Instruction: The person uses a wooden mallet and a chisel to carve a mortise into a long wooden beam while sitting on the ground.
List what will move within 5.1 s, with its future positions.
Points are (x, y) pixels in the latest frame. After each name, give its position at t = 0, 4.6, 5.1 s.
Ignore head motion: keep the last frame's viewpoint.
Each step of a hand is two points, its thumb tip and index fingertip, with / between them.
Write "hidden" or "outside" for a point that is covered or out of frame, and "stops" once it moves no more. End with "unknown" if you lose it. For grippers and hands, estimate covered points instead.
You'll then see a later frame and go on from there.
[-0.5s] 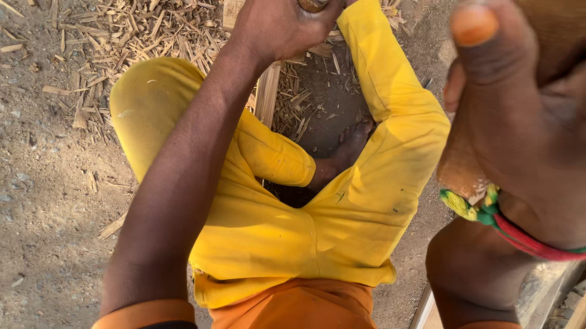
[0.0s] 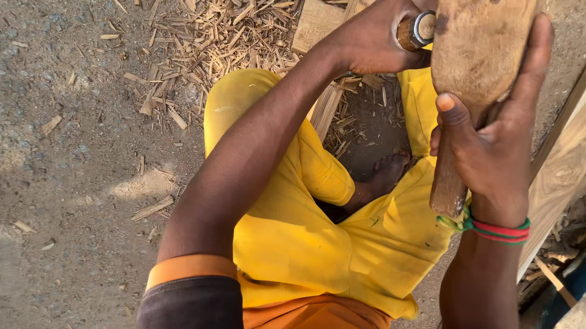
wooden mallet: (478, 59) (466, 65) (445, 51)
right hand: (446, 99)/(555, 40) (442, 87)/(521, 40) (424, 86)/(524, 17)

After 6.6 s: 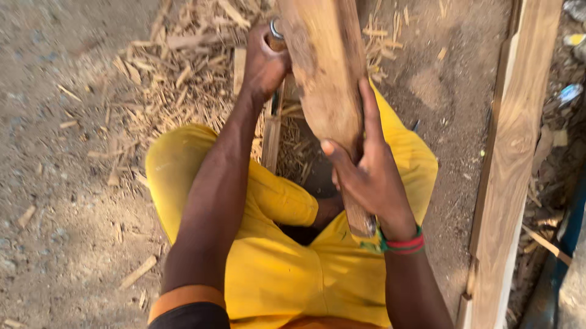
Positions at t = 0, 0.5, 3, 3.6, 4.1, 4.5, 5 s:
wooden mallet: (328, 91) outside (338, 64) outside (326, 14) (317, 15) (332, 174)
wide chisel with metal-ringed wooden handle: (276, 35) hidden (295, 47) (288, 40) (281, 34) (282, 41) (231, 6)
left hand: (298, 57)/(292, 38) (322, 69)/(311, 26) (328, 58)/(320, 34) (339, 57)/outside (314, 47)/(310, 30) (324, 53)/(310, 15) outside/(253, 4)
right hand: (324, 145)/(369, 81) (320, 99)/(364, 14) (326, 86)/(373, 16) (325, 85)/outside (323, 98)/(366, 3) (320, 94)/(370, 2) (330, 191)/(351, 163)

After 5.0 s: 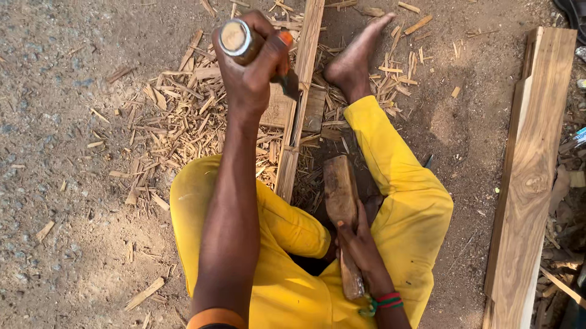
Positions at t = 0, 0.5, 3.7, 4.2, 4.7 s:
wooden mallet: (342, 206) (339, 197) (445, 183) (410, 172) (333, 115)
wide chisel with metal-ringed wooden handle: (256, 55) (298, 66) hidden hidden hidden
left hand: (277, 42)/(275, 53) (326, 71)/(315, 76) unknown
right hand: (339, 222)/(361, 195) (332, 217)/(355, 191) (404, 110)/(410, 133) (384, 109)/(400, 113) (333, 136)/(350, 106)

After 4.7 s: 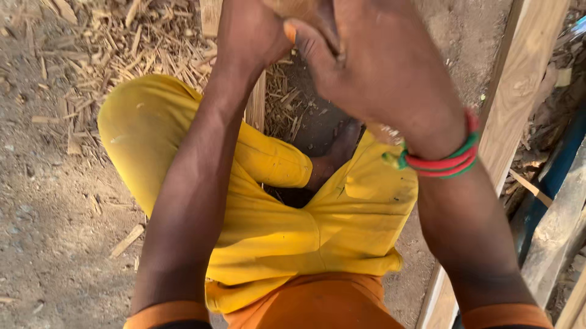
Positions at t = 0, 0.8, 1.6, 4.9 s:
wooden mallet: (311, 14) (321, 46) (314, 132) (339, 58)
left hand: (299, 14)/outside (310, 0)/outside outside unknown
right hand: (312, 49)/outside (319, 108)/(370, 43) (305, 153)/(319, 108) (330, 53)/(360, 16)

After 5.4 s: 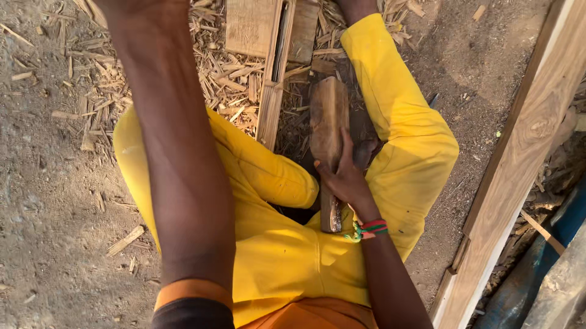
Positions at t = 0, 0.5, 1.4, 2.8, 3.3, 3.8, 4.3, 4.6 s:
wide chisel with metal-ringed wooden handle: hidden hidden (442, 166) (432, 141) (438, 172) (437, 151) hidden hidden
narrow chisel with dark handle: (433, 100) (433, 100) (433, 100) (433, 100) (433, 100) (433, 100) (455, 133) (470, 155)
right hand: (321, 156)/(346, 123) (364, 145)/(352, 138) (450, 150)/(436, 146) (442, 121)/(429, 114) (447, 153)/(439, 158) (419, 167)/(431, 161) (403, 147)/(408, 147) (480, 178)/(467, 171)

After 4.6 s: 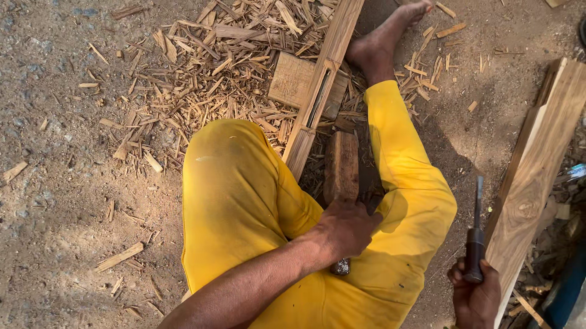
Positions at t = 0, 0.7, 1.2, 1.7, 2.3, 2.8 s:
wooden mallet: (343, 183) (343, 183) (341, 186) (349, 195) (343, 184) (445, 95)
narrow chisel with dark handle: (475, 233) (389, 189) (317, 11) (316, 16) (323, 32) (338, 50)
left hand: (366, 237)/(377, 221) (422, 226)/(438, 189) outside/(350, 13) (356, 9)/(342, 15) (361, 11)/(345, 36) (374, 35)/(351, 55)
right hand: (481, 260)/(467, 252) (398, 209)/(387, 189) (326, 209)/(363, 183) (344, 204)/(343, 204) (334, 192)/(355, 184) (391, 161)/(479, 127)

